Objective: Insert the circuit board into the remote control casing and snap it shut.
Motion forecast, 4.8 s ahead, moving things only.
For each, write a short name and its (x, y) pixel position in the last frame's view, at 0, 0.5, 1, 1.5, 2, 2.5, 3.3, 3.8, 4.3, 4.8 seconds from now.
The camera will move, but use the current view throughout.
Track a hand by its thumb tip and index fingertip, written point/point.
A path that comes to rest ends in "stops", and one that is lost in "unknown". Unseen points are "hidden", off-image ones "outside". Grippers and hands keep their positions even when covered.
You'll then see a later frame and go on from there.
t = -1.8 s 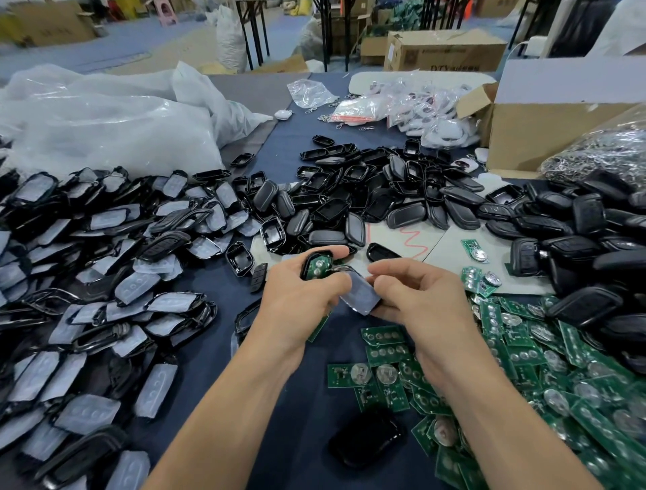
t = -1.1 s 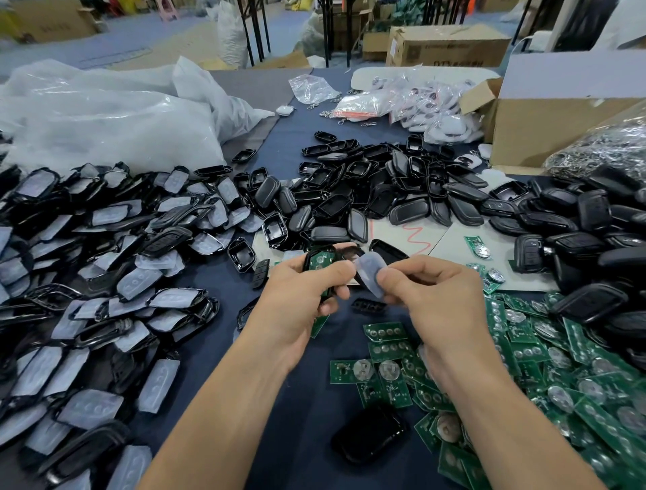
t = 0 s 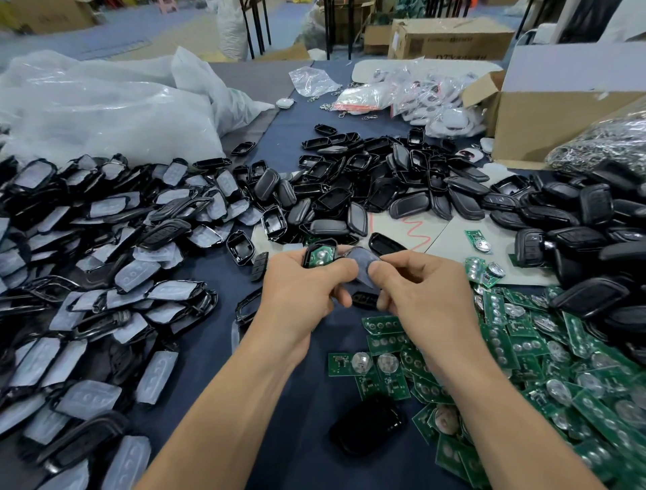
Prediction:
black remote casing with green circuit board: (321, 256) (319, 254) (319, 255) (312, 253) (311, 255) (317, 257) (311, 261) (338, 266) (314, 260) (325, 259)
black remote cover with silicone pad: (363, 268) (365, 265) (363, 269) (370, 262) (360, 270) (361, 279) (368, 267) (357, 264) (387, 253) (375, 260)
left hand: (353, 269)/(356, 267) (348, 268)/(347, 267) (349, 258)/(346, 272) (334, 240)/(338, 261) (346, 232)/(349, 258) (337, 269)/(344, 251) (308, 244)/(334, 240) (336, 243)/(369, 247) (330, 260)/(330, 250) (331, 245)/(352, 246)
right hand: (371, 266)/(368, 263) (372, 278)/(372, 275) (372, 273)/(370, 273) (379, 271)/(374, 261) (367, 278)/(366, 257) (348, 299)/(361, 252) (371, 283)/(356, 264) (344, 287)/(345, 261) (376, 263)/(379, 253) (363, 272)/(366, 258)

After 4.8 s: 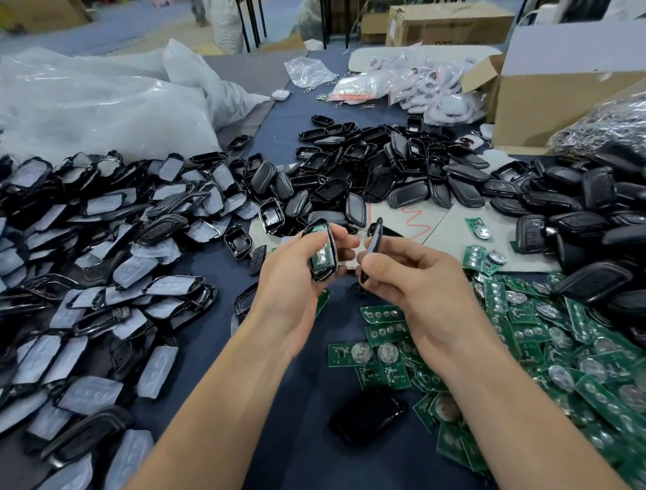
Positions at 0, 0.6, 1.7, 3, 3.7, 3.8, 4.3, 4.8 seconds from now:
black remote casing with green circuit board: (322, 251) (354, 252) (362, 261) (372, 258) (364, 247) (364, 248) (401, 239) hidden
black remote cover with silicone pad: (372, 250) (360, 252) (366, 258) (374, 255) (368, 246) (368, 247) (401, 239) hidden
left hand: (328, 236)/(349, 236) (348, 238)/(383, 238) (344, 241)/(361, 235) (361, 254)/(369, 232) (360, 237)/(378, 231) (359, 232)/(378, 232) (297, 210)/(341, 223) (279, 216)/(307, 226)
right hand: (361, 263)/(364, 247) (341, 279)/(346, 256) (366, 276)/(357, 231) (367, 266)/(366, 237) (354, 268)/(351, 251) (354, 270)/(351, 254) (406, 249)/(400, 242) (382, 238)/(387, 220)

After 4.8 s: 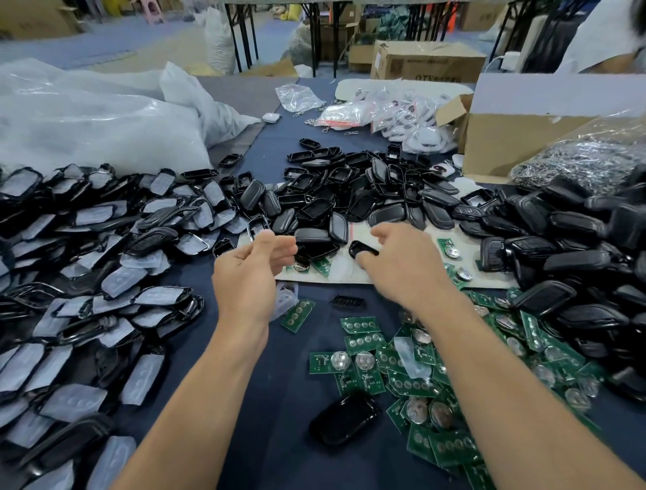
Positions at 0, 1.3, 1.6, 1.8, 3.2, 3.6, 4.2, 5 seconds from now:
black remote casing half: (364, 251) (306, 264) (318, 273) (325, 281) (331, 293) (340, 296) (336, 285) (264, 288)
green circuit board: hidden (358, 278) (350, 265) (342, 271) (335, 287) (338, 293) (338, 289) (305, 293)
left hand: (267, 231)/(293, 241) (292, 242)/(314, 248) (307, 249)/(328, 257) (317, 250)/(339, 264) (329, 267)/(347, 284) (318, 314)/(355, 291) (328, 306)/(349, 286) (246, 292)/(256, 281)
right hand: (362, 254)/(367, 237) (367, 253)/(363, 277) (360, 259)/(354, 252) (354, 264)/(347, 257) (341, 274)/(336, 265) (342, 284)/(337, 273) (337, 284)/(339, 280) (305, 293)/(280, 282)

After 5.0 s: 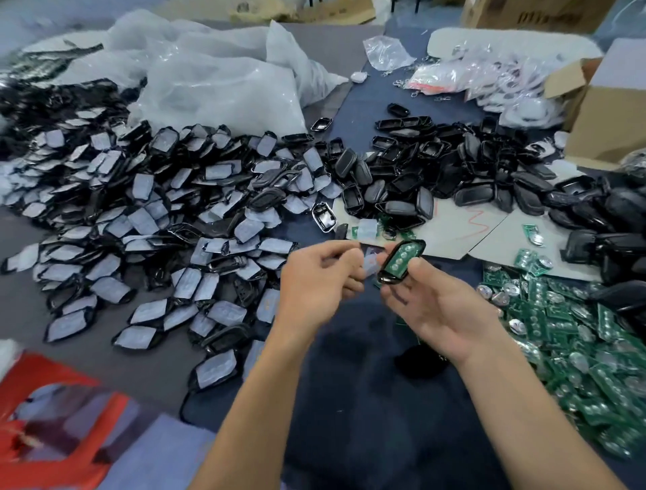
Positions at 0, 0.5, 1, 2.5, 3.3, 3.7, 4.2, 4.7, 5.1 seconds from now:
black remote casing half: (402, 261) (405, 264) (415, 256) (448, 298) (438, 286) (444, 290) (437, 288) (445, 289) (455, 311)
green circuit board: (402, 261) (405, 264) (415, 255) (448, 297) (436, 285) (443, 289) (435, 287) hidden hidden
black remote cover with silicone pad: hidden (288, 249) (357, 248) (411, 295) (407, 285) (405, 279) (430, 288) (440, 288) (452, 310)
left hand: (352, 253)/(360, 246) (271, 238)/(289, 234) (350, 258)/(358, 250) (420, 307)/(420, 256) (411, 292)/(406, 275) (404, 276)/(401, 295) (425, 307)/(448, 289) (424, 306)/(454, 288) (446, 282)/(463, 275)
right hand: (404, 261)/(380, 249) (413, 262)/(389, 252) (423, 255)/(398, 242) (449, 300)/(414, 286) (423, 298)/(426, 277) (435, 298)/(427, 276) (424, 306)/(435, 278) (434, 301)/(429, 277) (480, 308)/(426, 305)

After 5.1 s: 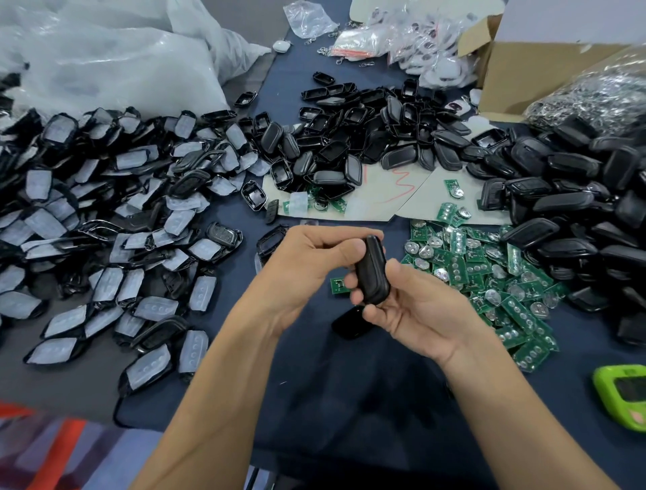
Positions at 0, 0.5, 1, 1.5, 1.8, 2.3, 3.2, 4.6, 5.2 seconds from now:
black remote casing half: (373, 270) (367, 258) (369, 257) (369, 251) (365, 251) (368, 254) (370, 259) (369, 254) (430, 244)
black remote cover with silicone pad: (370, 270) (367, 258) (369, 257) (369, 251) (365, 251) (368, 254) (370, 259) (369, 254) (430, 244)
left hand: (365, 243)/(380, 234) (352, 238)/(362, 220) (351, 248)/(364, 228) (356, 259)/(356, 226) (362, 266)/(355, 225) (364, 270)/(360, 232) (350, 241)/(364, 237) (368, 234)/(392, 237) (321, 224)/(352, 228)
right hand: (386, 262)/(346, 269) (369, 262)/(376, 257) (377, 257)/(372, 245) (368, 269)/(366, 231) (363, 273)/(365, 237) (368, 275)/(368, 240) (378, 274)/(374, 241) (370, 260)/(365, 247) (440, 241)/(434, 240)

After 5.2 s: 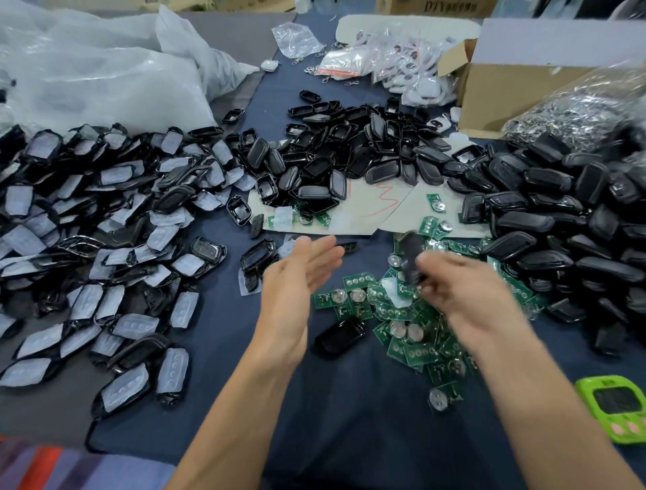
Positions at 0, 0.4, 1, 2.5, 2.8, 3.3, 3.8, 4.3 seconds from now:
black remote casing half: hidden hidden (313, 205) (326, 281) (326, 281) (340, 274) (348, 277) (368, 277)
left hand: (303, 239)/(334, 243) (290, 249)/(298, 239) (289, 262)/(303, 246) (325, 282)/(330, 259) (325, 282)/(335, 260) (337, 270)/(341, 249) (345, 273)/(356, 259) (357, 299)/(373, 263)
right hand: (420, 255)/(415, 254) (395, 219)/(391, 204) (327, 207)/(317, 207) (414, 293)/(403, 283) (430, 282)/(427, 269) (402, 272)/(404, 260) (384, 276)/(372, 260) (382, 274)/(387, 264)

